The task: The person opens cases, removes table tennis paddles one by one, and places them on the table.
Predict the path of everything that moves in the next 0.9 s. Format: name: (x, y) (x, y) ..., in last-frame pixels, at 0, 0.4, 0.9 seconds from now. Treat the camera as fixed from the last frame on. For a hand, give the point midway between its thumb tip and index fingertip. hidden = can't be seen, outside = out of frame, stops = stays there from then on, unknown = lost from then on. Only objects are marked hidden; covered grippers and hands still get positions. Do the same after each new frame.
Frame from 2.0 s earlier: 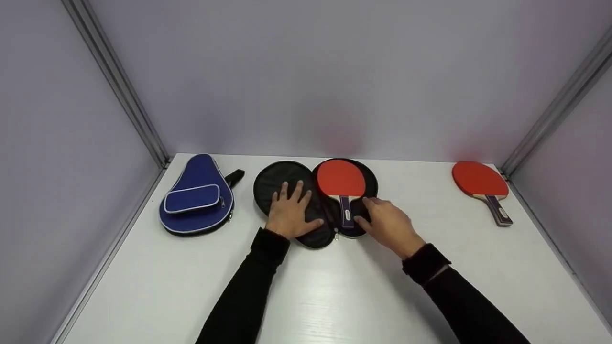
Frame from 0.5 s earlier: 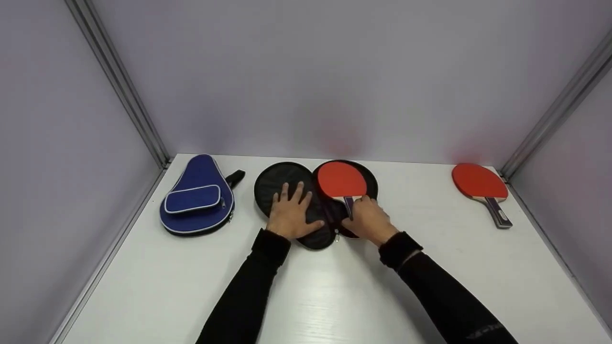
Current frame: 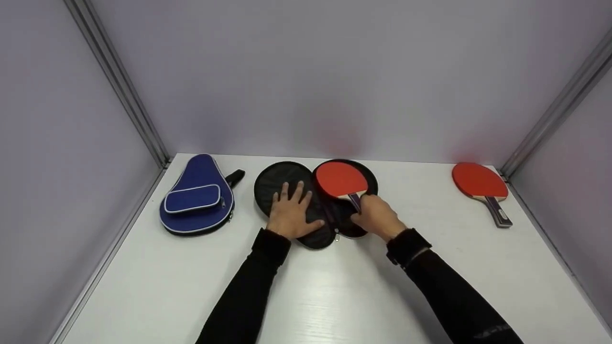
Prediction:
right hand: (360, 215) (366, 212) (375, 203)

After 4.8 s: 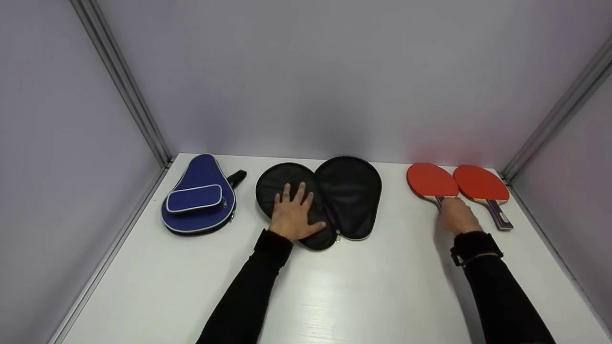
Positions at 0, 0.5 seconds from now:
right hand: (446, 217) (421, 199)

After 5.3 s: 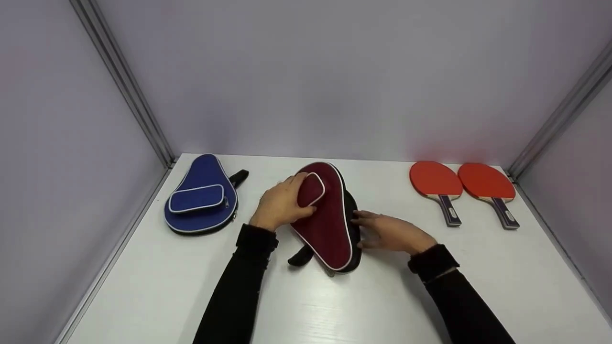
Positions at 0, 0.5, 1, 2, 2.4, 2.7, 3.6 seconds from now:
maroon paddle case with black lining: (325, 216) (320, 221) (318, 225) (323, 217) (335, 208) (350, 198) (374, 189)
left hand: (312, 189) (313, 193) (313, 199) (315, 201) (318, 204) (318, 203) (308, 195)
right hand: (355, 232) (357, 224) (350, 226) (338, 253) (345, 243) (354, 233) (371, 219)

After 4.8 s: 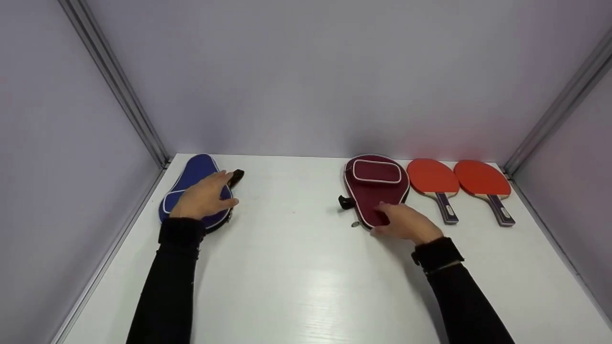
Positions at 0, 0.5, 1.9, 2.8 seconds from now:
blue paddle case: (196, 197) (201, 197) (237, 203) (268, 208)
left hand: (237, 187) (211, 197) (245, 207) (277, 209)

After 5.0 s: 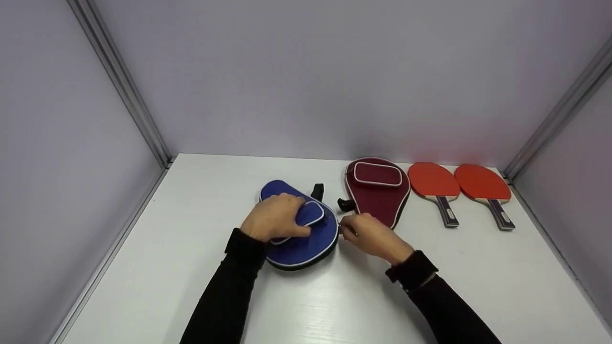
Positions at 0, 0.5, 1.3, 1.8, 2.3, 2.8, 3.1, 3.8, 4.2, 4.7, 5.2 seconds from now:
blue paddle case: (297, 226) (296, 222) (291, 221) (293, 226) (297, 226) (298, 224) (299, 221) (297, 212) (300, 210) stops
left hand: (305, 221) (304, 214) (304, 214) (309, 212) (289, 215) (285, 220) (285, 216) (288, 211) (292, 212) (294, 219) (292, 226)
right hand: (343, 231) (345, 230) (334, 247) (349, 236) (353, 231) (351, 231) (352, 231) (342, 234) (339, 235) (344, 232) (349, 232)

